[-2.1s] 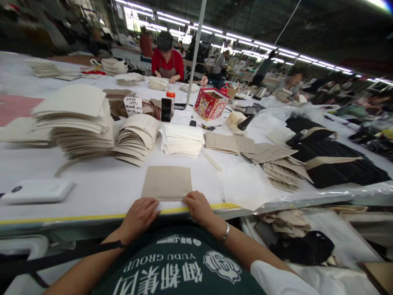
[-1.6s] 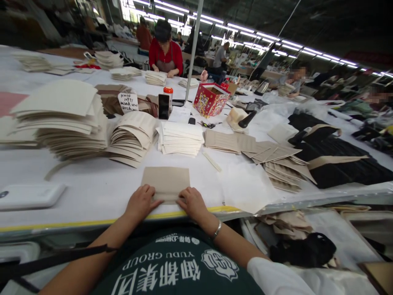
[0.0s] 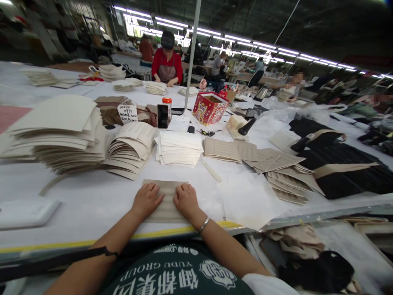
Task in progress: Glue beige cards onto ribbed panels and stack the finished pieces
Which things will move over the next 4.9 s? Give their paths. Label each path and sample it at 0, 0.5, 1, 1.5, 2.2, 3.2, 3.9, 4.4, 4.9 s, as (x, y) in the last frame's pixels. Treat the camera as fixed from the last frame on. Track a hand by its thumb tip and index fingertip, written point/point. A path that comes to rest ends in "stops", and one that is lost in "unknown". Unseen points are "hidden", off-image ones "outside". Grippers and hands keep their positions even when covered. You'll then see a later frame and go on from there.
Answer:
beige card glued on ribbed panel: (166, 201) (164, 204) (165, 202) (166, 201) (167, 200) (165, 201) (158, 202) (165, 199) (161, 196)
flat cream scraper stick: (212, 171) (212, 171) (212, 171) (212, 171) (212, 160) (188, 197) (157, 194) (177, 214) (210, 199)
left hand: (162, 193)/(158, 191) (167, 191)/(169, 186) (156, 191)/(156, 183) (157, 191)/(155, 185) (152, 198)/(154, 188) (143, 196)/(148, 186) (144, 199)/(148, 188) (145, 199)/(146, 187) (177, 219)/(185, 207)
right hand: (176, 194)/(177, 193) (169, 191)/(169, 188) (185, 191)/(181, 186) (188, 217)/(185, 212) (209, 167)/(207, 164) (185, 196)/(184, 198) (152, 197)/(151, 199) (172, 219)/(170, 221) (203, 200)/(202, 199)

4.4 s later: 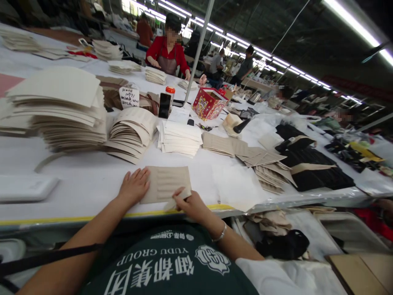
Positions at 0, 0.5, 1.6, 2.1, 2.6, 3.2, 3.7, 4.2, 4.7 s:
beige card glued on ribbed panel: (166, 184) (163, 180) (161, 189) (162, 188) (163, 188) (162, 189) stops
flat cream scraper stick: (182, 194) (211, 184) (190, 175) (188, 176) (171, 162) (183, 178) (173, 169) (166, 164) (162, 166)
left hand: (147, 182)/(148, 172) (178, 201)/(185, 191) (160, 197)/(160, 177) (161, 196)/(162, 176) (161, 197)/(163, 176) (162, 197)/(164, 176) (162, 197)/(161, 173) stops
right hand: (178, 198)/(174, 200) (204, 184)/(202, 183) (184, 179)/(183, 183) (183, 179)/(183, 183) (168, 165)/(168, 169) (179, 181)/(180, 186) (168, 172)/(170, 177) (161, 166)/(162, 170) (158, 169)/(159, 173)

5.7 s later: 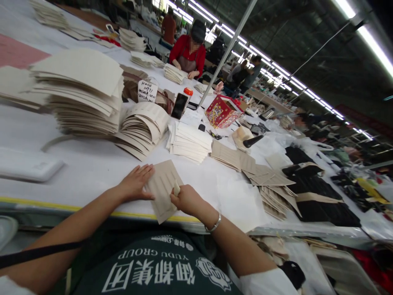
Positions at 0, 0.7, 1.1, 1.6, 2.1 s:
beige card glued on ribbed panel: (163, 190) (164, 192) (167, 189) (166, 187) (169, 181)
flat cream scraper stick: (176, 189) (168, 175) (172, 202) (172, 196) (163, 199)
left hand: (154, 197)/(155, 169) (152, 199)/(155, 169) (153, 199)/(155, 170) (151, 196)/(155, 169) (149, 179)/(156, 171)
right hand: (172, 194)/(173, 200) (160, 178)/(159, 184) (166, 205)/(169, 209) (165, 203)/(166, 208) (155, 198)/(155, 202)

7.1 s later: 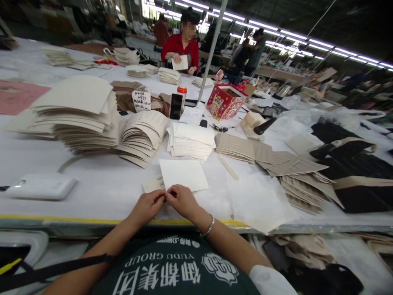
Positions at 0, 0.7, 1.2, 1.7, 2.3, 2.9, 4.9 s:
beige card with white adhesive back: (183, 175) (182, 177) (183, 177) (178, 170) (187, 169) (192, 184) (174, 184)
translucent white backing sheet: hidden hidden (194, 166) (223, 180) (259, 196) stops
left hand: (165, 198)/(170, 196) (166, 194)/(165, 196) (164, 190)/(163, 186) (161, 180)/(159, 176) (182, 191)/(184, 181) (162, 181)/(171, 173) unknown
right hand: (167, 195)/(166, 198) (176, 190)/(176, 191) (219, 168)/(222, 168) unknown

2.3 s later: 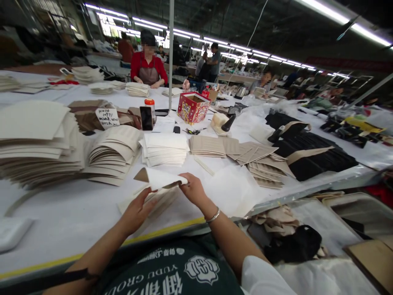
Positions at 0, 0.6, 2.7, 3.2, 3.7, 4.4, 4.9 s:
beige card with white adhesive back: (161, 178) (164, 191) (152, 195) stops
left hand: (158, 200)/(160, 190) (133, 196)/(145, 185) unknown
right hand: (180, 183)/(177, 181) (182, 192)/(175, 183) (181, 204)/(181, 205) (182, 204)/(181, 205) (181, 205)/(180, 205) stops

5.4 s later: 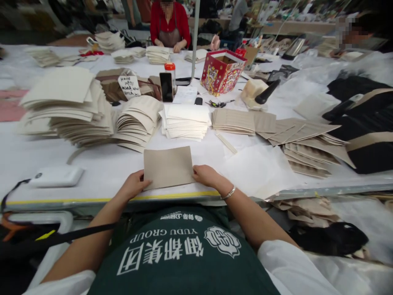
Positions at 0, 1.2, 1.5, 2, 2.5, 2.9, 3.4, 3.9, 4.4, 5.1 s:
left hand: (153, 180)/(153, 175) (149, 184)/(152, 169) (156, 192)/(169, 188) (183, 184)/(192, 179) (184, 182)/(192, 179) (191, 176)/(191, 176) (191, 176)/(190, 177) (190, 175)/(190, 174) (191, 175)/(190, 174) (159, 194)/(169, 186)
right hand: (194, 175)/(195, 175) (194, 175)/(194, 174) (194, 175)/(194, 174) (194, 174)/(194, 174) (194, 165)/(196, 168) (195, 166)/(194, 168) (193, 158)/(192, 160) (192, 151)/(191, 154) (185, 148)/(191, 150) (187, 188)/(181, 182)

